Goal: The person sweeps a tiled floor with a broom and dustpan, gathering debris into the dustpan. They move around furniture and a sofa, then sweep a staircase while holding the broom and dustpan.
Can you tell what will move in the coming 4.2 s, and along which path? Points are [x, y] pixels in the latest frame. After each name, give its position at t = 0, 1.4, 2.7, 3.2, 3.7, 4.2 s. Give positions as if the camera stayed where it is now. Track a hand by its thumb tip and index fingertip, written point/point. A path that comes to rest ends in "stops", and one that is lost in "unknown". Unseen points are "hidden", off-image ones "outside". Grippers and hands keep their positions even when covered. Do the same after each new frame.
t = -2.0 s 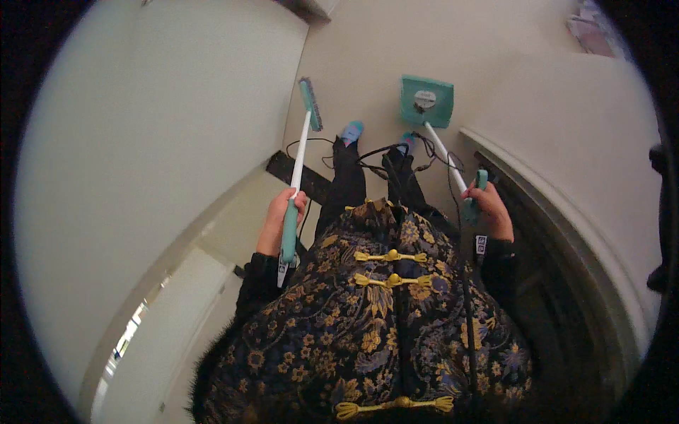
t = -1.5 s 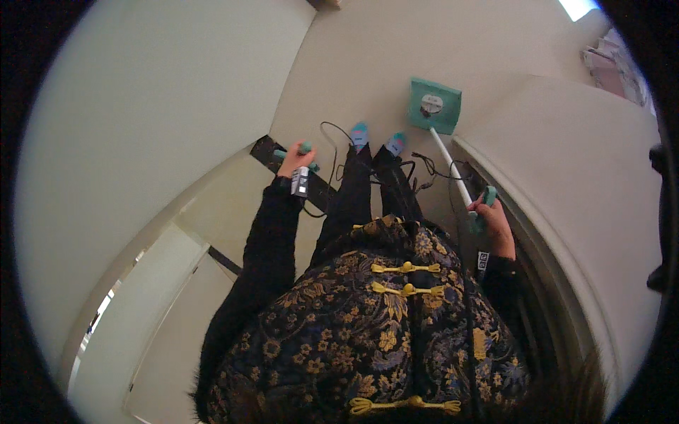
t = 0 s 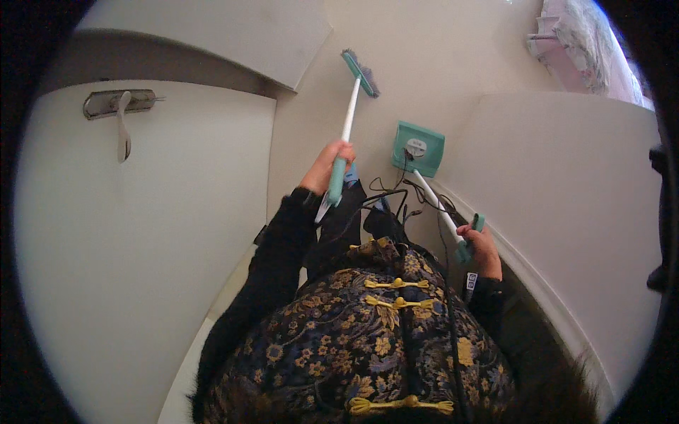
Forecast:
teal and white broom: [349, 119] [328, 141] [306, 190] [314, 219] [368, 254] [439, 271]
teal long-handled dustpan: [418, 161] [429, 162] [427, 160] [483, 139] stops
white door with metal lever handle: [138, 217] [138, 217] [138, 217] [138, 217] [161, 212] [269, 151]
left hand: [348, 145]/[345, 154] [327, 172]/[324, 182] [303, 219]/[304, 221] [315, 241]/[319, 241] [382, 276]/[387, 268] [452, 284]/[456, 279]
right hand: [467, 234]/[467, 231] [467, 224]/[466, 223] [484, 196]/[485, 193] [440, 103]/[421, 89] [177, 26]/[182, 7] outside

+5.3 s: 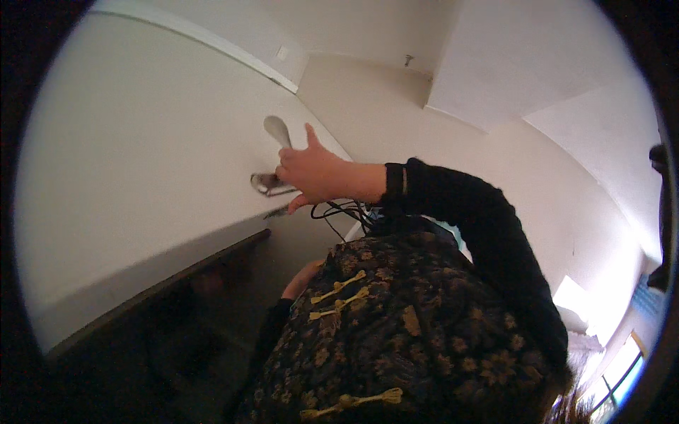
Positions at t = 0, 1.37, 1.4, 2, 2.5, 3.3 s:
teal and white broom: hidden [314, 57] [318, 56] [380, 84] [386, 108] [386, 119]
white door with metal lever handle: [164, 164] [189, 73] stops
left hand: [326, 257]/[327, 262] [325, 68]/[324, 68] [332, 73]/[331, 71] [367, 105]/[367, 104] [372, 134]/[374, 127] [386, 146]/[386, 141]
right hand: [296, 208]/[287, 171] [416, 135]/[417, 127] [415, 135]/[417, 127] [422, 142]/[426, 135] [436, 173]/[440, 165] [472, 242]/[479, 238]

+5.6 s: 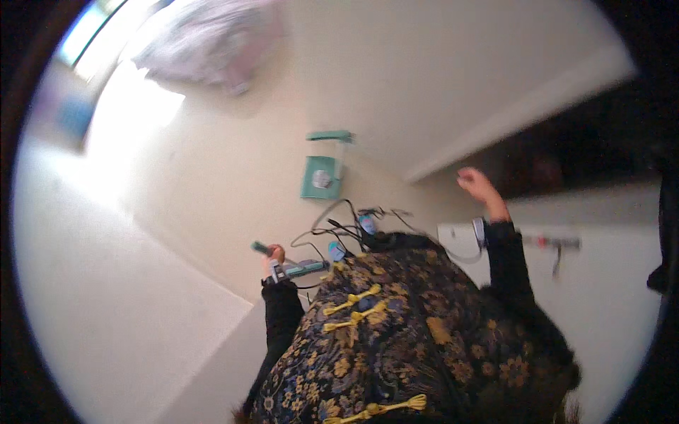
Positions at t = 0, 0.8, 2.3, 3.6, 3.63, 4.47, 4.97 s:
teal and white broom: [286, 265] [293, 219] [278, 234] [269, 239] [266, 239] [299, 161] [358, 98]
teal long-handled dustpan: [325, 175] [325, 175] [325, 175] [362, 160] [362, 159] [365, 157] [389, 164]
white door with metal lever handle: [589, 291] [543, 296] hidden hidden hidden hidden [416, 221]
left hand: [272, 248]/[271, 249] [281, 230]/[290, 228] [279, 241]/[279, 245] [264, 251]/[269, 250] [262, 250]/[268, 250] [303, 175]/[304, 176] [353, 110]/[356, 112]
right hand: [459, 181]/[461, 175] [483, 206]/[486, 204] [416, 232]/[415, 227] [395, 139]/[395, 130] [396, 139]/[396, 132] [434, 157]/[444, 161] [434, 173]/[442, 181]

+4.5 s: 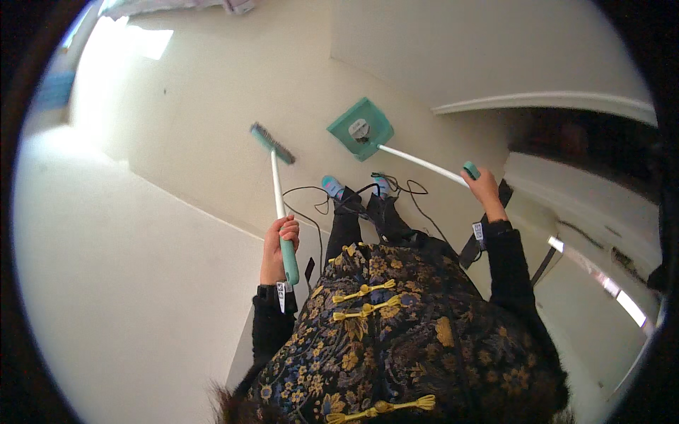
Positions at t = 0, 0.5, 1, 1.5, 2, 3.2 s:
teal and white broom: [279, 197] [358, 82] [288, 76] [268, 132] [304, 155] [257, 162]
teal long-handled dustpan: [369, 137] [398, 118] [387, 119] [368, 119] [380, 122] [346, 148]
left hand: [287, 217]/[288, 219] [350, 108]/[355, 105] [264, 86]/[271, 82] [272, 154]/[270, 159] [285, 171]/[293, 172] [258, 181]/[260, 183]
right hand: [462, 174]/[472, 175] [458, 192]/[465, 200] [460, 190]/[465, 198] [466, 183]/[469, 194] [473, 187]/[476, 197] [453, 189]/[459, 196]

